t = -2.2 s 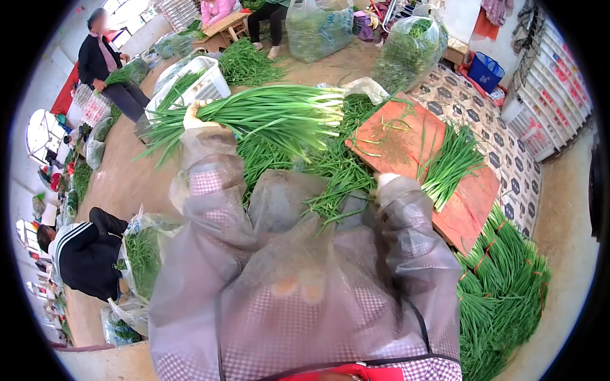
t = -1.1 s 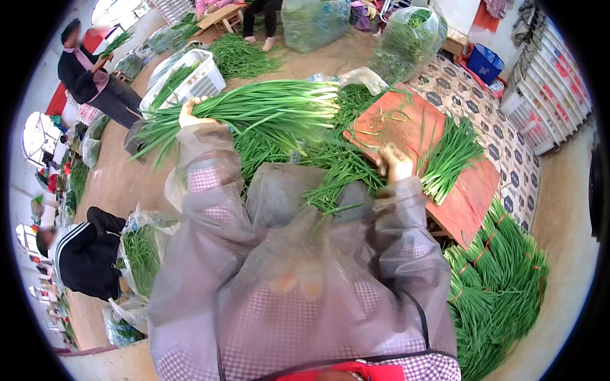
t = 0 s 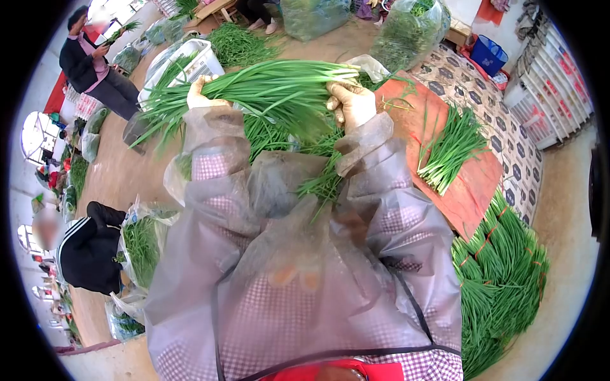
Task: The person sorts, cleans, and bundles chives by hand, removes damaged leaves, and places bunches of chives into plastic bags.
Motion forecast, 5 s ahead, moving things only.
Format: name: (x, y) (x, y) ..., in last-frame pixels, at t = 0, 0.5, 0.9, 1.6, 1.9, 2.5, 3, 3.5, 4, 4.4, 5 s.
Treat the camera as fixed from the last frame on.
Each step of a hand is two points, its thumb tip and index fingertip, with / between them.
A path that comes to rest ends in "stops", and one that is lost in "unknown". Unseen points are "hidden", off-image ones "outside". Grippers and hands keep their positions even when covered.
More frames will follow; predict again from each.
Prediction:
large loose bunch of chives: (262, 92) (252, 92) (259, 76) (273, 111) (259, 151) (234, 158) (233, 157) (231, 153) (236, 142) (233, 104) (279, 173)
left hand: (200, 78)/(204, 80) (195, 68)/(200, 69) (194, 53)/(197, 55) (194, 92)/(196, 95) (177, 120)/(181, 109) (161, 147)/(154, 137) (156, 145)/(153, 137) (161, 139)/(160, 133) (161, 122)/(162, 112) (175, 94)/(177, 81) (250, 207)/(251, 191)
right hand: (332, 85)/(328, 86) (365, 123)/(363, 127) (347, 164)/(343, 154) (333, 131)/(319, 121) (343, 137)/(328, 131) (371, 159)/(369, 149) (304, 183)/(301, 180) (368, 165)/(365, 169) (316, 156)/(305, 153) (305, 199)/(294, 197) (328, 135)/(306, 132)

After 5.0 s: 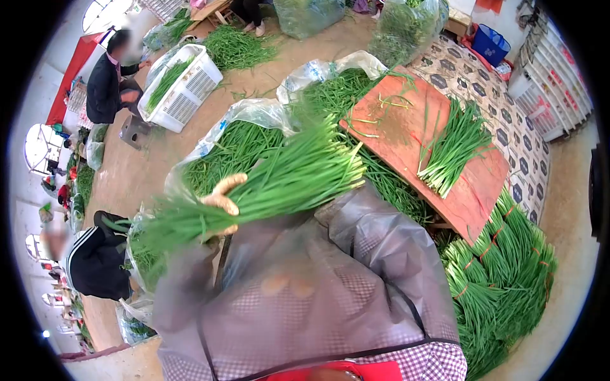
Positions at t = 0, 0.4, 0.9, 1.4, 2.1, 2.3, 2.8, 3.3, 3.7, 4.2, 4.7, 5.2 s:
large loose bunch of chives: (262, 189) (267, 224) (278, 214) (293, 214) (292, 215) (291, 215) (290, 212) stops
left hand: (231, 227)/(230, 212) (204, 230)/(207, 217) (243, 177)/(257, 141) (281, 206)/(304, 203) (280, 208)/(300, 201) (278, 205)/(299, 203) (276, 213)/(299, 203) (277, 211)/(296, 202) (277, 210)/(295, 201) (277, 208)/(292, 200) (276, 208)/(293, 195) (278, 211)/(293, 192)
right hand: (315, 143)/(293, 141) (322, 149)/(295, 150) (322, 150)/(289, 155) (336, 162)/(325, 171) (336, 163)/(332, 161) (315, 170)/(311, 166) (324, 149)/(324, 152) (402, 76)/(396, 75) (319, 171)/(322, 174) (328, 176)/(327, 173) (312, 182)/(313, 186) (379, 105)/(377, 108)

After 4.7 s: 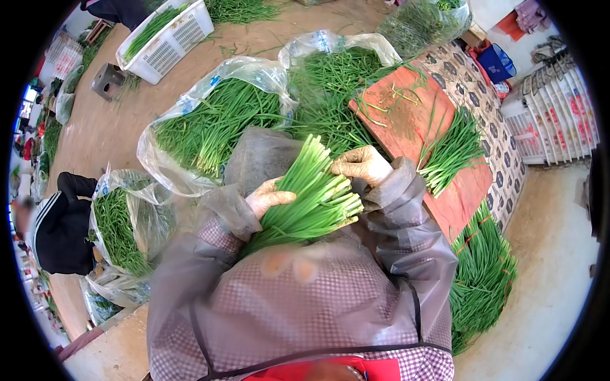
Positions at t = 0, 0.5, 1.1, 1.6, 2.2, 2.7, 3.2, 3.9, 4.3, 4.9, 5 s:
right hand: (335, 169)/(333, 172) (421, 108)/(417, 109) (317, 159)/(308, 149) (391, 132)/(394, 127) (341, 169)/(334, 166) (399, 143)/(398, 140) (332, 206)/(342, 198) (391, 159)/(401, 166) (344, 217)/(346, 163) (331, 198)/(330, 189) (330, 199)/(329, 191)

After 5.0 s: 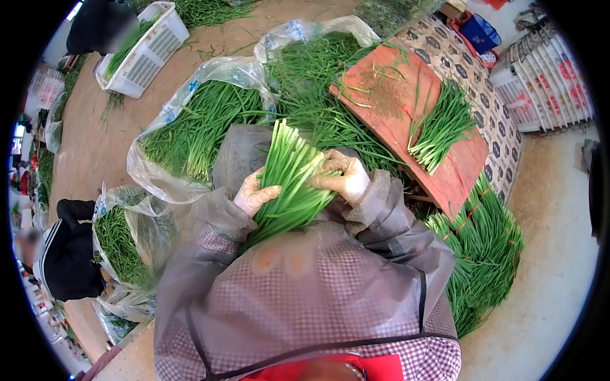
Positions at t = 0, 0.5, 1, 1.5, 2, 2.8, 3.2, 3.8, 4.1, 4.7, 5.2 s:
right hand: (316, 189)/(315, 180) (348, 150)/(346, 148) (449, 98)/(446, 87) (327, 164)/(328, 163) (313, 158)/(315, 152) (491, 126)/(488, 118) (447, 132)/(439, 124) (306, 183)/(304, 167) (301, 181)/(304, 169) (429, 107)/(433, 111) (405, 150)/(408, 151)

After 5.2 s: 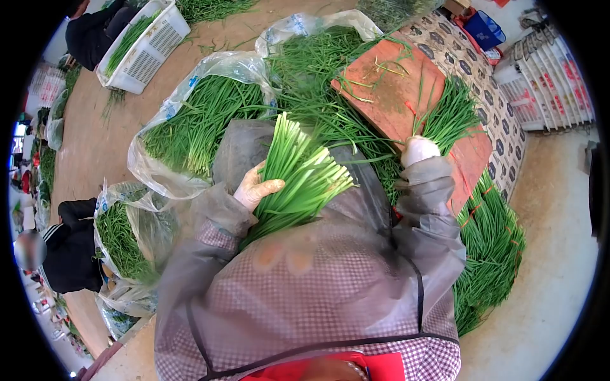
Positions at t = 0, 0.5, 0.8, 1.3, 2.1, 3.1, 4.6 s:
large loose bunch of chives: (295, 181) (296, 179) (293, 184) (288, 179) (279, 170) (263, 187) (272, 178)
left hand: (282, 183)/(286, 158) (284, 183)/(287, 158) (292, 202)/(298, 166) (289, 199)/(293, 167) (277, 190)/(285, 159) (269, 135)/(285, 111) (272, 150)/(270, 125)
right hand: (408, 146)/(411, 147) (355, 170)/(350, 155) (320, 163)/(320, 157) (315, 166)/(322, 155) (290, 162)/(290, 117) (277, 154)/(270, 125) (280, 152)/(277, 121)

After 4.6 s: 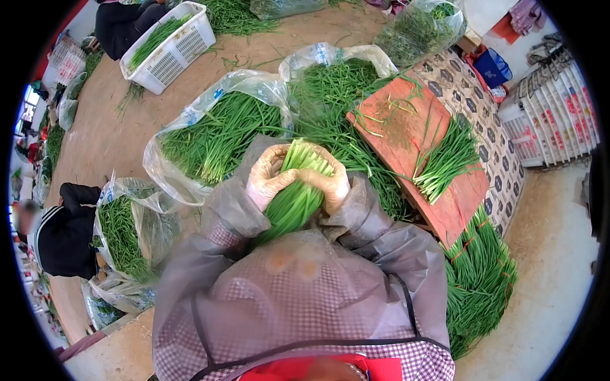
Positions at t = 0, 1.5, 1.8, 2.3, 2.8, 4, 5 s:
large loose bunch of chives: (293, 195) (297, 200) (294, 200) (296, 200) (298, 201) (298, 200) (364, 149)
left hand: (296, 171)/(295, 148) (307, 162)/(308, 159) (290, 150)/(297, 150) (301, 166)/(301, 160) (301, 163)/(301, 159) (299, 159)/(305, 158) (173, 184)/(166, 168)
right hand: (304, 173)/(302, 146) (305, 174)/(306, 142) (312, 170)/(307, 147) (307, 173)/(305, 144) (303, 177)/(303, 142) (308, 163)/(305, 153) (474, 106)/(467, 96)

